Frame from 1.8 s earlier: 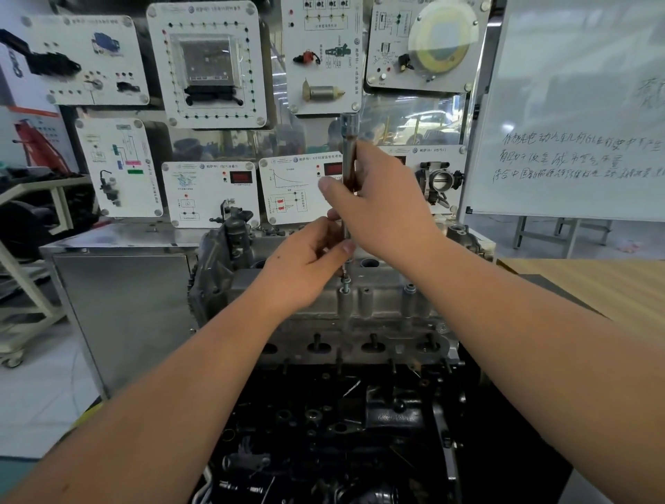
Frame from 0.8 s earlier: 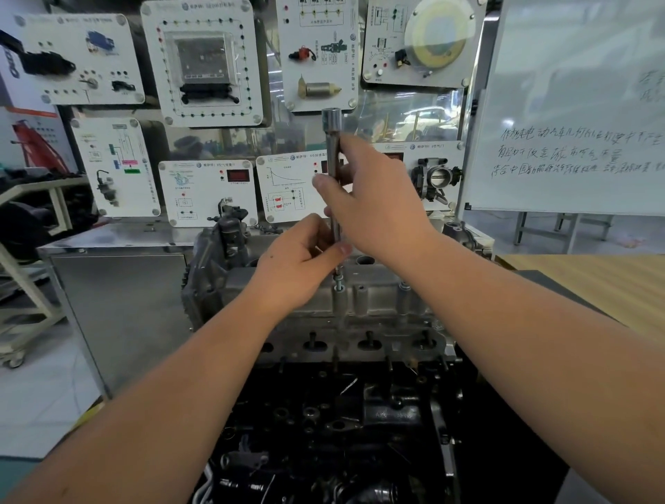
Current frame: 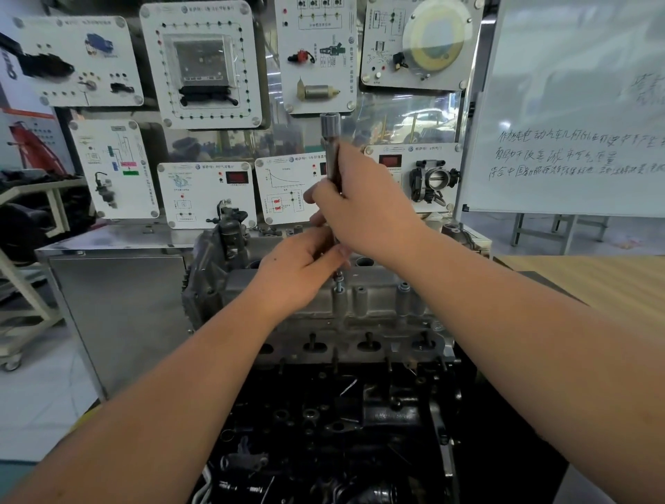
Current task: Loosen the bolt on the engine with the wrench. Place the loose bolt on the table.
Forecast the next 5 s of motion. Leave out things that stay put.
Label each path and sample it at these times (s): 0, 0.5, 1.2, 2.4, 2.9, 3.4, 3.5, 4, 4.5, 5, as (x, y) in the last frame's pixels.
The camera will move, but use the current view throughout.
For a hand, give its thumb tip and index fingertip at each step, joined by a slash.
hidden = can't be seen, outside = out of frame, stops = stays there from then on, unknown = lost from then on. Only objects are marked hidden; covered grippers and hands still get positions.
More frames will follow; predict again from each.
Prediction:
long steel socket wrench: (334, 187) (337, 188) (327, 191) (292, 181) (340, 186) hidden hidden hidden (353, 191) (371, 196)
long steel bolt: (339, 287) (339, 286) (338, 287) (345, 251) (450, 301) outside outside hidden hidden hidden
left hand: (346, 239)/(346, 256) (342, 239)/(341, 260) (349, 236)/(343, 252) (323, 202)/(327, 224) (371, 216)/(366, 243) (451, 257)/(444, 270) (491, 267)/(482, 281) (541, 275)/(528, 291) (393, 212)/(379, 240) (398, 229)/(380, 254)
right hand: (322, 182)/(322, 177) (322, 179)/(324, 172) (320, 180)/(320, 150) (337, 219)/(335, 210) (441, 278)/(449, 285) outside outside unknown

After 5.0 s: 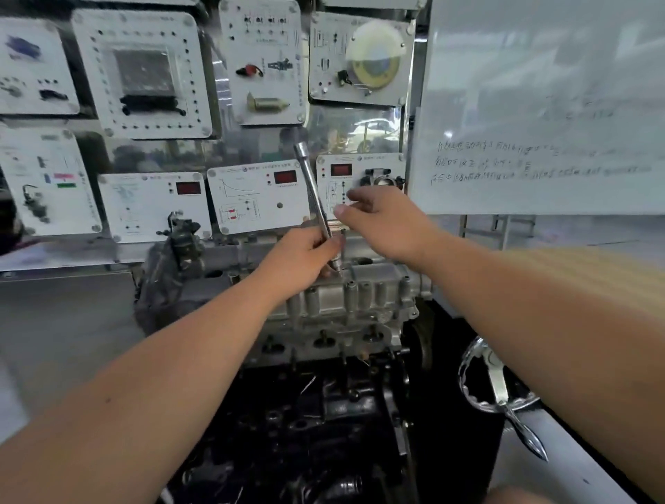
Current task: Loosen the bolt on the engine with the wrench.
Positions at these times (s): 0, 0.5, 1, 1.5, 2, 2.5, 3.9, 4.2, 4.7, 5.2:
long steel socket wrench: (317, 205) (344, 209) (347, 209) (350, 206) (348, 206) (352, 208) (350, 208) (356, 208) stops
left hand: (342, 233)/(328, 257) (362, 247)/(344, 266) (364, 247)/(350, 264) (358, 243)/(355, 260) (358, 243)/(371, 253) (357, 255)/(370, 248) (357, 256)/(368, 250) (362, 260)/(368, 254) (361, 257)/(369, 248) (360, 258)/(366, 253)
right hand: (334, 205)/(345, 190) (333, 219)/(332, 211) (334, 216)/(328, 206) (340, 219)/(341, 202) (341, 232)/(344, 209) (343, 237)/(345, 230) (351, 236)/(343, 235) (342, 237)/(352, 229) (345, 234)/(341, 231) (345, 234)/(338, 235)

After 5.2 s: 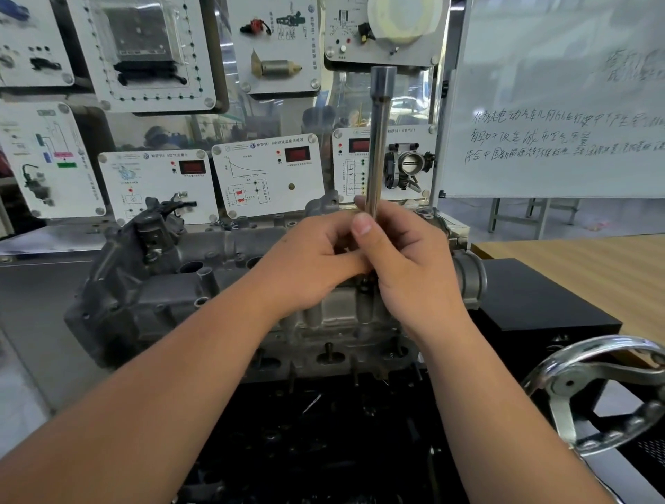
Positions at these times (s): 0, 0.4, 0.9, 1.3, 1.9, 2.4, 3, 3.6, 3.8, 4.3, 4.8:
left hand: (379, 250)/(387, 243) (374, 242)/(385, 243) (378, 249)/(383, 233) (381, 246)/(390, 247) (384, 241)/(395, 237) (388, 237)/(398, 237) (379, 240)/(391, 224) (378, 241)/(384, 230) (371, 238)/(388, 233) (370, 240)/(390, 233) (378, 243)/(390, 233)
right hand: (357, 216)/(347, 218) (366, 212)/(350, 210) (357, 212)/(359, 216) (360, 208)/(349, 202) (359, 206)/(352, 206) (362, 206)/(350, 206) (358, 209)/(348, 201) (361, 211)/(353, 210) (372, 205)/(347, 216) (370, 204)/(347, 216) (365, 207)/(347, 207)

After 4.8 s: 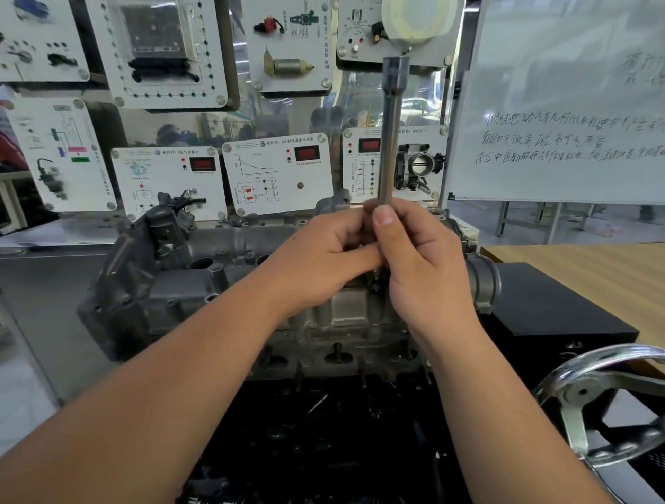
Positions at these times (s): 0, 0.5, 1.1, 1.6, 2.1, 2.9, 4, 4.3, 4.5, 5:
left hand: (391, 243)/(403, 233) (388, 244)/(395, 237) (390, 243)/(401, 235) (387, 247)/(392, 239) (387, 248)/(390, 231) (383, 236)/(397, 234) (389, 244)/(393, 235) (383, 236)/(402, 233) (392, 240)/(392, 236) (388, 244)/(388, 236)

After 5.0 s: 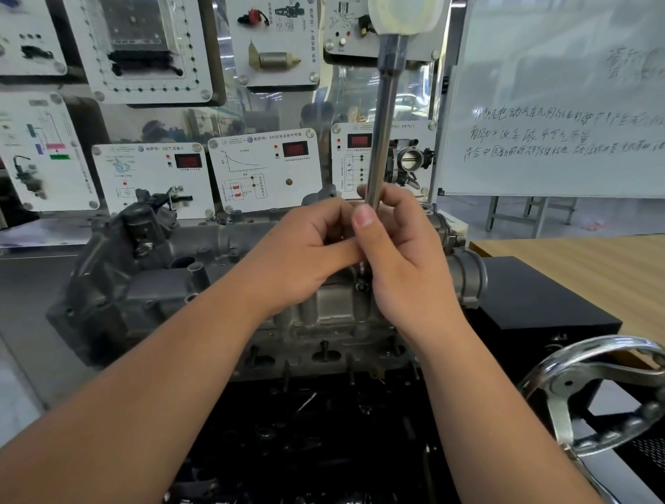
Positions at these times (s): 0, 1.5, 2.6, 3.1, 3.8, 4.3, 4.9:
right hand: (355, 207)/(347, 194) (360, 202)/(350, 197) (366, 205)/(351, 215) (359, 208)/(354, 198) (369, 202)/(349, 215) (361, 208)/(359, 213) (360, 207)/(354, 210)

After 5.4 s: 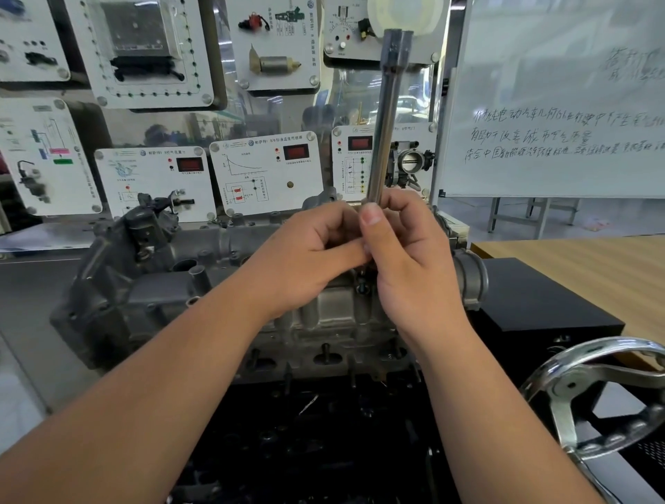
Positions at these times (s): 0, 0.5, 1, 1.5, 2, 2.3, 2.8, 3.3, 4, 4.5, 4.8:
left hand: (373, 240)/(374, 233) (379, 228)/(382, 229) (374, 237)/(379, 227) (377, 233)/(382, 226) (375, 235)/(380, 233) (368, 231)/(392, 225) (366, 235)/(389, 230) (366, 231)/(388, 225) (376, 233)/(386, 231) (377, 235)/(380, 233) (368, 236)/(390, 224)
right hand: (364, 206)/(358, 203) (366, 204)/(357, 195) (363, 203)/(360, 191) (360, 204)/(354, 200) (363, 204)/(351, 205) (375, 203)/(349, 233) (373, 203)/(350, 209) (372, 199)/(344, 199) (368, 203)/(347, 201) (369, 203)/(347, 197) (373, 202)/(347, 211)

